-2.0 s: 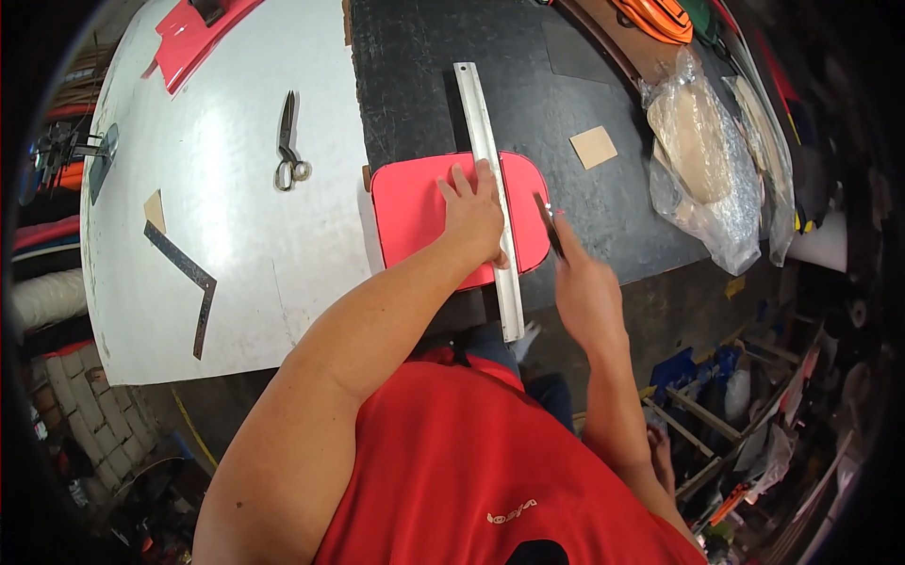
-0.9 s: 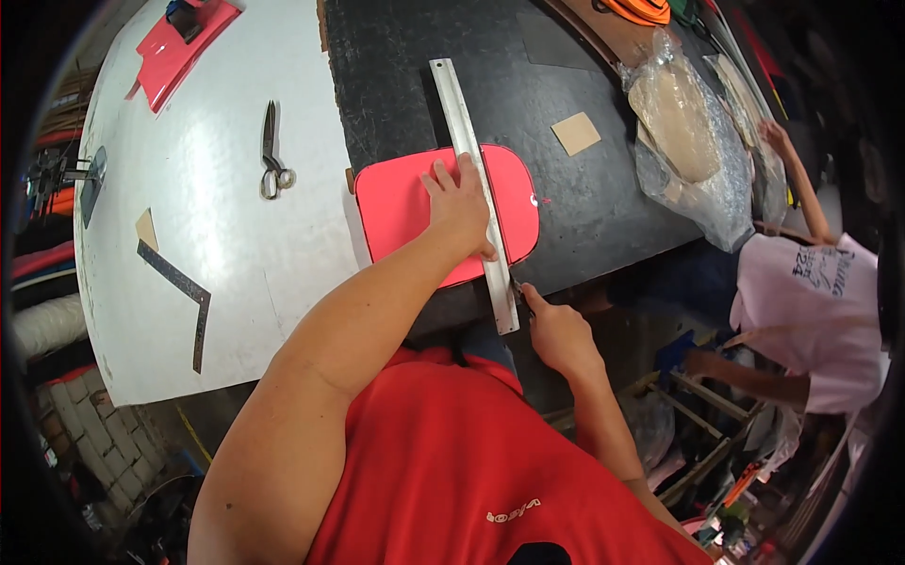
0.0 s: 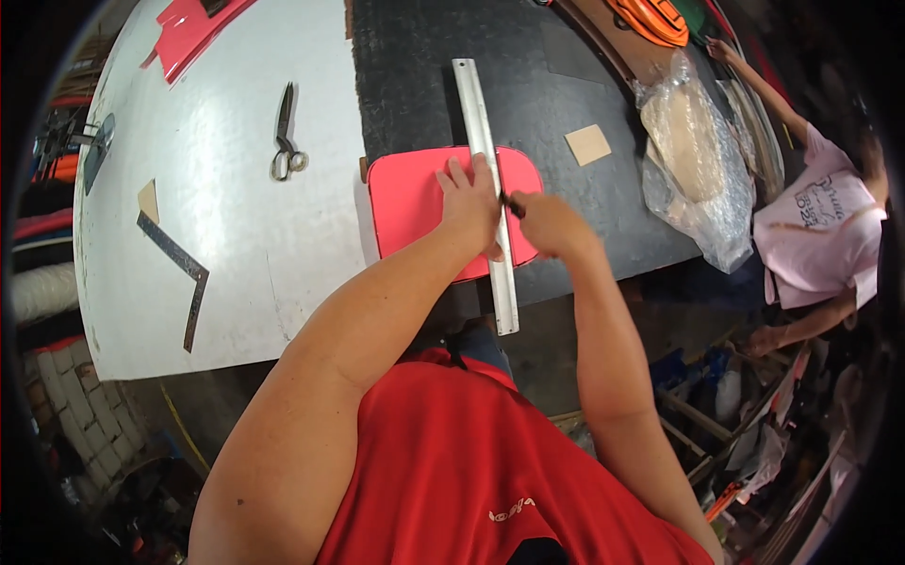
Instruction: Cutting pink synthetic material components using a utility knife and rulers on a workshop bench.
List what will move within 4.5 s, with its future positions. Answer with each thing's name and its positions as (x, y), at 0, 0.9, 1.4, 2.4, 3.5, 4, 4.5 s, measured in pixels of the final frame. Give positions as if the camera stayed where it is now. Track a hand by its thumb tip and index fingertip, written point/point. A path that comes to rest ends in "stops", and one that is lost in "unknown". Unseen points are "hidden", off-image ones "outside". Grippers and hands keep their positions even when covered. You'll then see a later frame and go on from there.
long silver ruler: (489, 194) (412, 167) (419, 156) (232, 151) stops
utility knife: (515, 206) (618, 226) stops
large rounded pink panel: (428, 212) (428, 212) (428, 212) (440, 210) (418, 206) (447, 261) (579, 344)
narrow rounded pink piece: (522, 184) (532, 211) (575, 254) (585, 270) (450, 228) (492, 310) (658, 422)
left hand: (491, 257)/(479, 187) (417, 212)/(378, 165) (408, 118)/(353, 90) (434, 274)/(431, 216) (382, 218)/(376, 216) (426, 268)/(427, 251) (583, 354)/(587, 339)
right hand: (527, 218)/(517, 211) (528, 203)/(545, 194) (560, 248)/(564, 246) (571, 242)/(576, 228) (456, 203)/(483, 204) (481, 286)/(492, 280) (615, 388)/(610, 379)

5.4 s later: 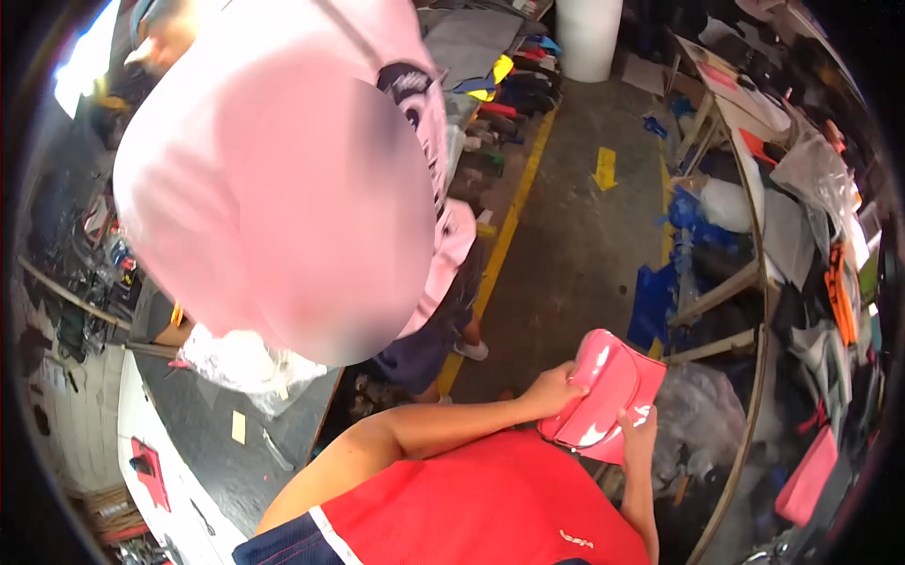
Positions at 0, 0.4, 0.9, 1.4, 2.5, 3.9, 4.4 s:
large rounded pink panel: (597, 395) (625, 287) (630, 167) (657, 111) (720, 72) (716, 89) (716, 89)
narrow rounded pink piece: (611, 395) (637, 288) (639, 164) (662, 109) (721, 69) (718, 86) (718, 86)
left hand: (584, 389)/(580, 372) (626, 269)/(618, 270) (624, 148)/(621, 155) (648, 92)/(651, 98) (717, 58)/(716, 62) (695, 73)/(700, 72) (700, 82)/(710, 79)
right hand: (616, 409)/(627, 397) (650, 294)/(656, 294) (651, 158)/(657, 165) (679, 112)/(678, 114) (729, 74)/(729, 78) (705, 99)/(711, 105) (626, 111)/(623, 119)

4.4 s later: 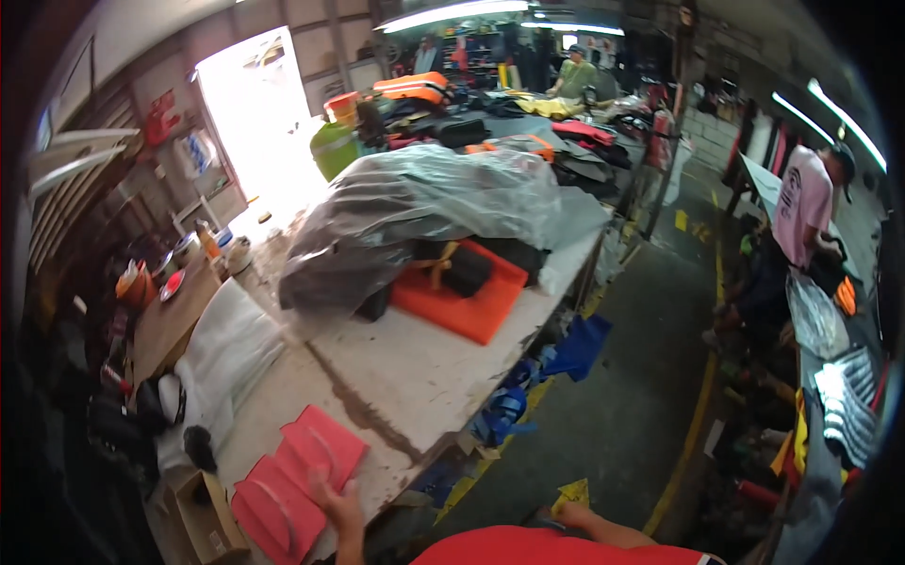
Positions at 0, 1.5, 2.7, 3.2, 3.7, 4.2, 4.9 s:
utility knife: hidden hidden (784, 239) (759, 187) (732, 151) (709, 133) (708, 125)
left hand: (350, 486)/(319, 469) (619, 317)/(607, 322) (672, 205)/(668, 207) (702, 190)/(699, 192) (731, 149)/(736, 155) (702, 128)/(708, 132) (705, 121)/(708, 125)
right hand: (549, 521)/(552, 516) (700, 342)/(702, 348) (779, 234)/(786, 243) (757, 188)/(758, 190) (734, 151)/(732, 152) (713, 134)/(710, 133) (712, 127)/(710, 129)

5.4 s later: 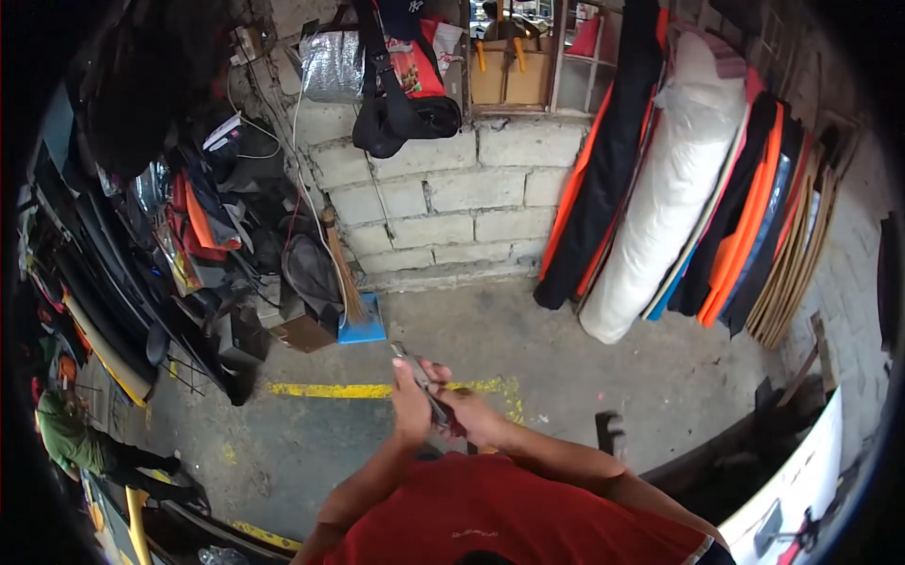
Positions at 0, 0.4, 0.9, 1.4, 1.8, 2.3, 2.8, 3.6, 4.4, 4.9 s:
utility knife: (424, 387) (460, 260) (435, 199) (412, 273) (414, 269) (408, 259) (408, 257) (445, 274) (419, 256) (364, 248)
knife blade with black slider: hidden hidden hidden hidden hidden hidden hidden hidden (475, 177) (400, 240)
left hand: (389, 361)/(423, 368) (444, 238)/(466, 253) (417, 184)/(435, 195) (389, 260)/(405, 271) (390, 256)/(404, 267) (387, 244)/(401, 256) (387, 244)/(401, 255) (426, 264)/(441, 274) (414, 255)/(416, 251) (370, 251)/(361, 243)
right hand: (434, 388)/(429, 408) (466, 261)/(461, 281) (495, 213)/(493, 218) (505, 118)/(504, 117) (503, 122)/(502, 121) (509, 121)/(512, 117) (534, 128)/(536, 127) (535, 111)/(535, 111) (486, 177)/(486, 184) (411, 240)/(407, 241)

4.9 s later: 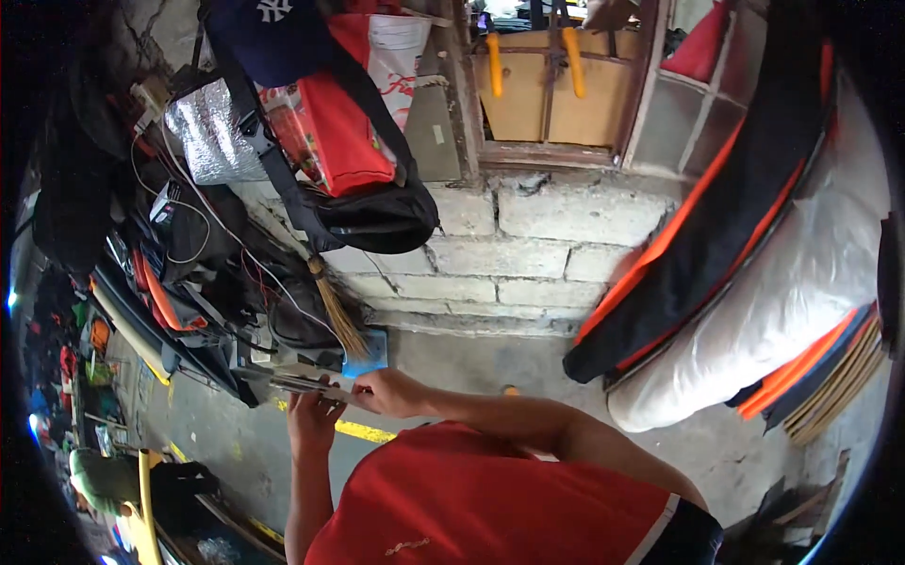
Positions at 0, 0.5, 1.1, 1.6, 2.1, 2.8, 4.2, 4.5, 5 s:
utility knife: (307, 387) (301, 429) (327, 474) (315, 521) outside outside hidden hidden hidden
knife blade with black slider: (344, 397) (337, 427) (336, 450) (304, 521) outside outside hidden hidden hidden
left hand: (313, 393)/(304, 378) (302, 431)/(289, 419) (304, 483)/(295, 473) (296, 534)/(287, 532) outside outside unknown
right hand: (357, 399)/(355, 394) (348, 422)/(344, 422) (340, 443)/(339, 442) (303, 519)/(306, 516) (288, 559)/(293, 562) outside unknown

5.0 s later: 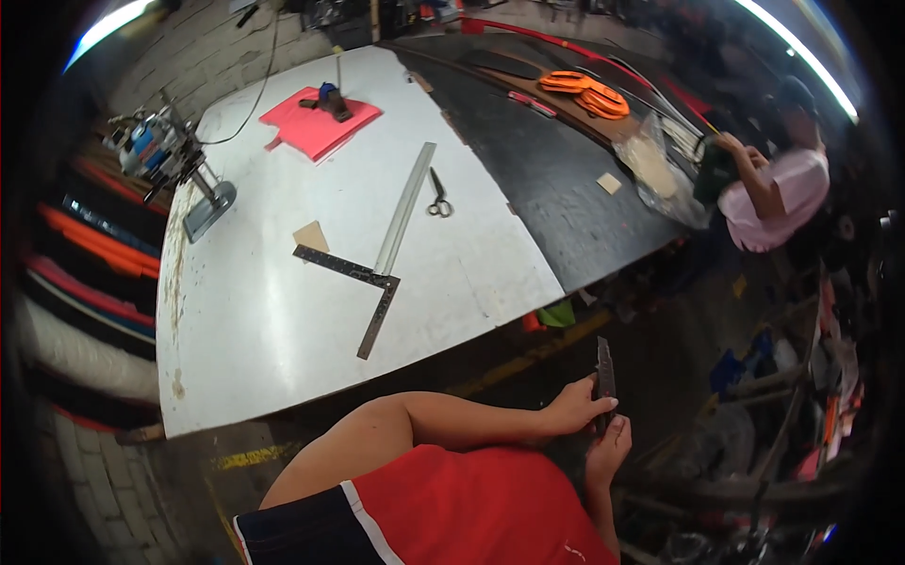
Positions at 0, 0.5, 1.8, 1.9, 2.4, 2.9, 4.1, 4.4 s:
long silver ruler: (404, 208) (404, 208) (404, 208) (366, 184) (283, 211) (277, 226) stops
utility knife: (605, 384) (564, 304) (578, 216) stops
metal scissors: (438, 198) (438, 198) (428, 190) (396, 197) (284, 289) (266, 278) (235, 261) (235, 261)
black L-shaped square ruler: (390, 284) (390, 284) (405, 295) (414, 290) (312, 331) (278, 281) stops
tan cardboard piece: (311, 236) (311, 236) (314, 255) (320, 261) (236, 293) (222, 278) stops
stack of pink sheets: (320, 121) (320, 121) (320, 121) (320, 121) (320, 121) (332, 137) (386, 151) (432, 184)
metal weight with blue wrap: (330, 102) (330, 102) (330, 102) (330, 102) (330, 102) (341, 110) (411, 136) (456, 171)
metal clamp with long rod: (338, 82) (338, 82) (338, 82) (338, 82) (338, 82) hidden (421, 110) (465, 140)
left hand: (614, 404)/(606, 398) (592, 304)/(587, 305) (352, 278)/(324, 268) (360, 282)/(328, 274) (256, 311)/(231, 303) (313, 266)/(292, 249) (312, 246)/(285, 241) (313, 253)/(298, 253)
right hand: (619, 417)/(604, 422) (599, 299)/(580, 284) (412, 219)/(417, 191) (378, 224)/(383, 199) (333, 177)/(336, 163) (373, 114)/(385, 116) (450, 179)/(456, 186) (494, 223)/(498, 229)

